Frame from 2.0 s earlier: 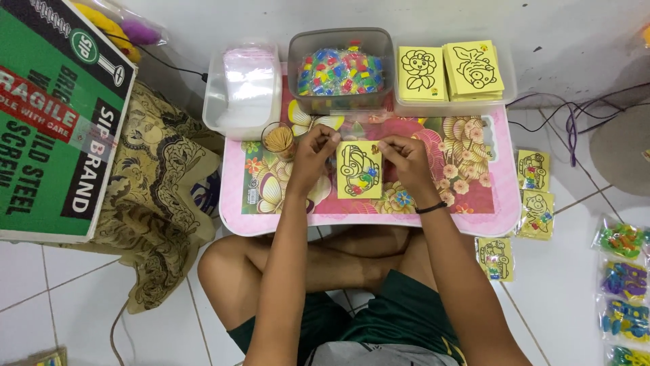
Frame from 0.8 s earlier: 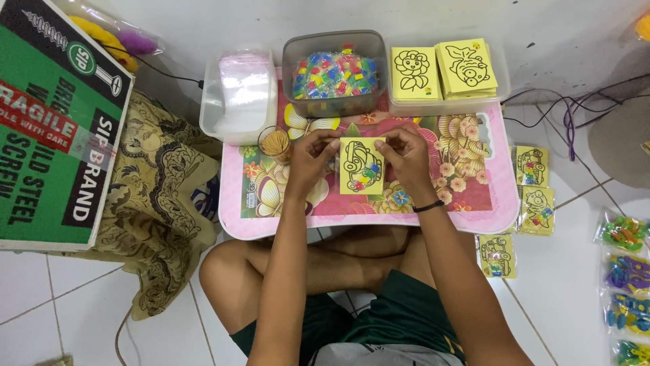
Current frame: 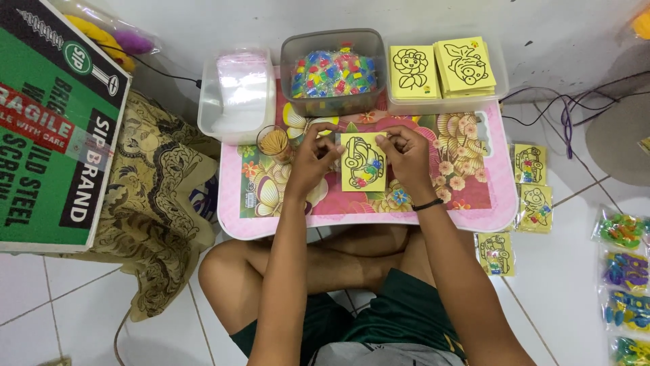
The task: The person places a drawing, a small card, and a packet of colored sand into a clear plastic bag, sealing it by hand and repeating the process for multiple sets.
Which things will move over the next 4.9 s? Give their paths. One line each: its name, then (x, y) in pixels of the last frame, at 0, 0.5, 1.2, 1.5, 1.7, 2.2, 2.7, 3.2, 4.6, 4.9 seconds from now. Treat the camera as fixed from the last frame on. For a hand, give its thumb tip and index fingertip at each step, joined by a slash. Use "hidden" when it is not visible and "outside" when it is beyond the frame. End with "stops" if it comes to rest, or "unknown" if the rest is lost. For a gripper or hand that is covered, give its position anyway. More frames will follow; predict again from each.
bagged yellow car drawing with colored sand: (364, 162) (360, 159) (359, 145) (358, 144) (358, 144) (354, 143) (354, 141) (359, 145) stops
left hand: (342, 149)/(336, 128) (343, 151)/(337, 127) (341, 146)/(334, 123) (340, 146)/(334, 125) (339, 145)/(333, 126) (337, 143)/(330, 127) (337, 142)/(331, 126) (341, 143)/(334, 135) (337, 139)/(337, 142) (337, 139)/(338, 147)
right hand: (379, 136)/(380, 134) (384, 134)/(383, 121) (376, 144)/(388, 113) (373, 144)/(385, 116) (374, 142)/(385, 117) (379, 149)/(383, 115) (376, 148)/(384, 116) (378, 137)/(399, 97) (381, 136)/(391, 112) (383, 133)/(391, 117)

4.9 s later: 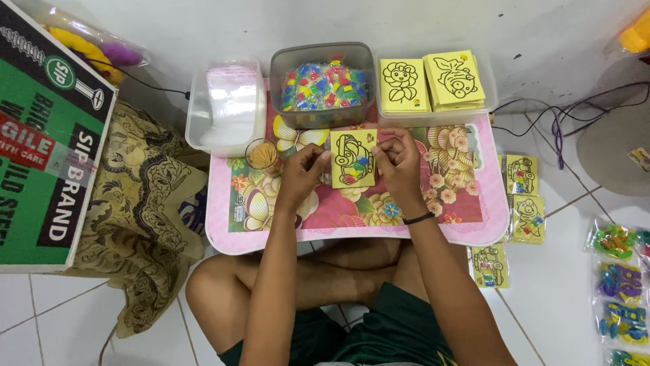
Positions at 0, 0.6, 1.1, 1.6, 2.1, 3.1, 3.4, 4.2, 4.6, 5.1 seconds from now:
bagged yellow car drawing with colored sand: (353, 159) (350, 163) (423, 151) (572, 235) (521, 268) (527, 262) (529, 259) (523, 267) stops
right hand: (375, 148)/(382, 131) (368, 149)/(367, 149) (454, 145)/(451, 150) (597, 225)/(609, 229) (539, 261)/(541, 263) (494, 251)/(515, 246) (495, 251)/(515, 245) (544, 191)/(581, 171) (307, 103)/(293, 81) (232, 123)/(233, 114)

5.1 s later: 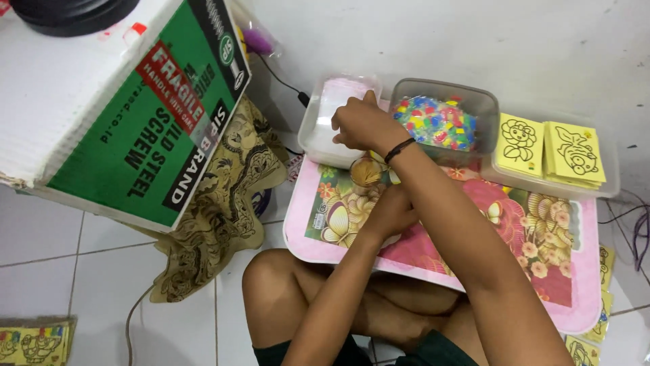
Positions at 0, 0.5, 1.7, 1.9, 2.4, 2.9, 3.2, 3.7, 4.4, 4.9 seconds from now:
clear plastic bag: (340, 114) (343, 116) (434, 224) (430, 225) (431, 222) (430, 227) (429, 225) (429, 224) (433, 218) (439, 219)
left hand: (422, 209)/(423, 204) (421, 208)/(425, 202) (421, 207)/(421, 213) (423, 213)/(420, 219) (421, 200)/(422, 213) (427, 212)/(429, 214) (426, 208)/(423, 210) stops
right hand: (340, 140)/(343, 133) (341, 142)/(337, 139) (464, 217)/(451, 215) (443, 216)/(436, 214) (449, 207)/(447, 206) (446, 207)/(450, 207) (453, 206)/(458, 195) (446, 217)/(443, 205) (469, 204)/(456, 198) (516, 171)/(521, 147)

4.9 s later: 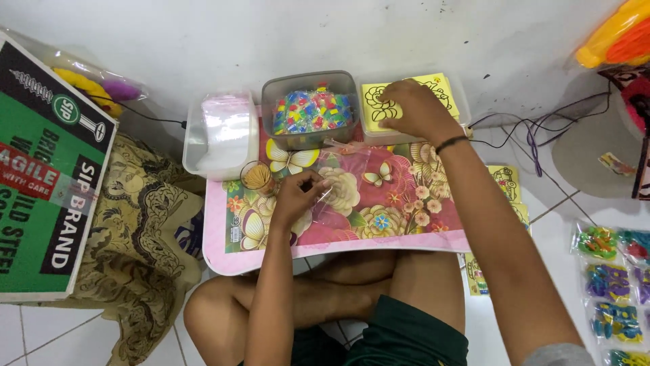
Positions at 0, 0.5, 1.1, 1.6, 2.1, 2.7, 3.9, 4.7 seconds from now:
clear plastic bag: (338, 188) (335, 188) (333, 188) (334, 191) (330, 204) (331, 203) (341, 185) (345, 178)
yellow flower drawing card: (385, 106) (383, 106) (399, 137) (393, 141) (376, 169) (362, 187) (368, 165) (355, 171)
right hand: (386, 124)/(383, 102) (385, 121)/(383, 110) (432, 123)/(428, 131) (420, 136)/(419, 143) (395, 152)/(397, 159) (377, 172)/(379, 174) (388, 184)/(374, 164) (383, 165)/(385, 156)

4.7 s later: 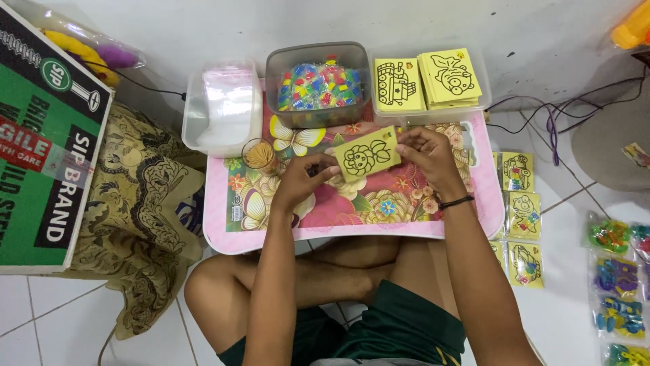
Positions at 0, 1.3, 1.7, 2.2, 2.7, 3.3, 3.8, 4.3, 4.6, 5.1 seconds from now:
yellow flower drawing card: (367, 154) (348, 156) (348, 154) (356, 165) (357, 159) (357, 164) (357, 166) (358, 159) (357, 155) (360, 152)
left hand: (335, 172)/(338, 167) (332, 166)/(333, 161) (328, 166)/(326, 145) (325, 156)/(326, 153) (328, 161)/(328, 158) (318, 151)/(324, 158) (320, 152)/(323, 159) (334, 170)/(329, 174) (334, 167)/(330, 171) (336, 170)/(333, 170)
right hand: (397, 148)/(400, 139) (388, 162)/(382, 154) (396, 156)/(391, 154) (384, 168)/(382, 159) (385, 163)/(383, 154) (386, 164)/(384, 157) (387, 165)/(384, 156) (386, 164)/(384, 154) (387, 161)/(389, 145) (390, 155)/(391, 147)

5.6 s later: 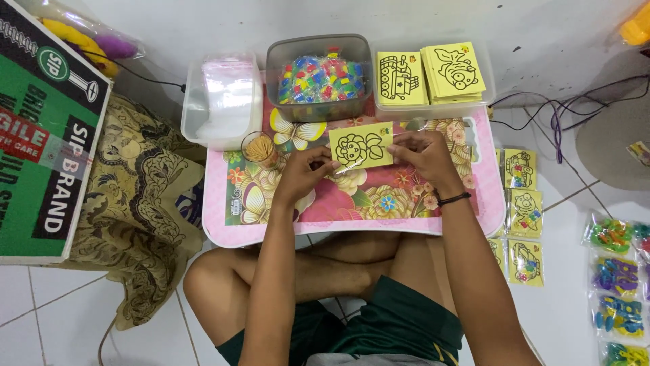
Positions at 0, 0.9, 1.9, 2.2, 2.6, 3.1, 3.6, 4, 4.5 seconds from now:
right hand: (391, 150)/(392, 143) (395, 139)/(395, 139) (390, 156)/(385, 143) (385, 160)/(385, 150) (385, 156)/(385, 152) (388, 154)/(388, 147) (384, 169)/(377, 154) (384, 166)/(376, 152) (381, 165)/(369, 149)

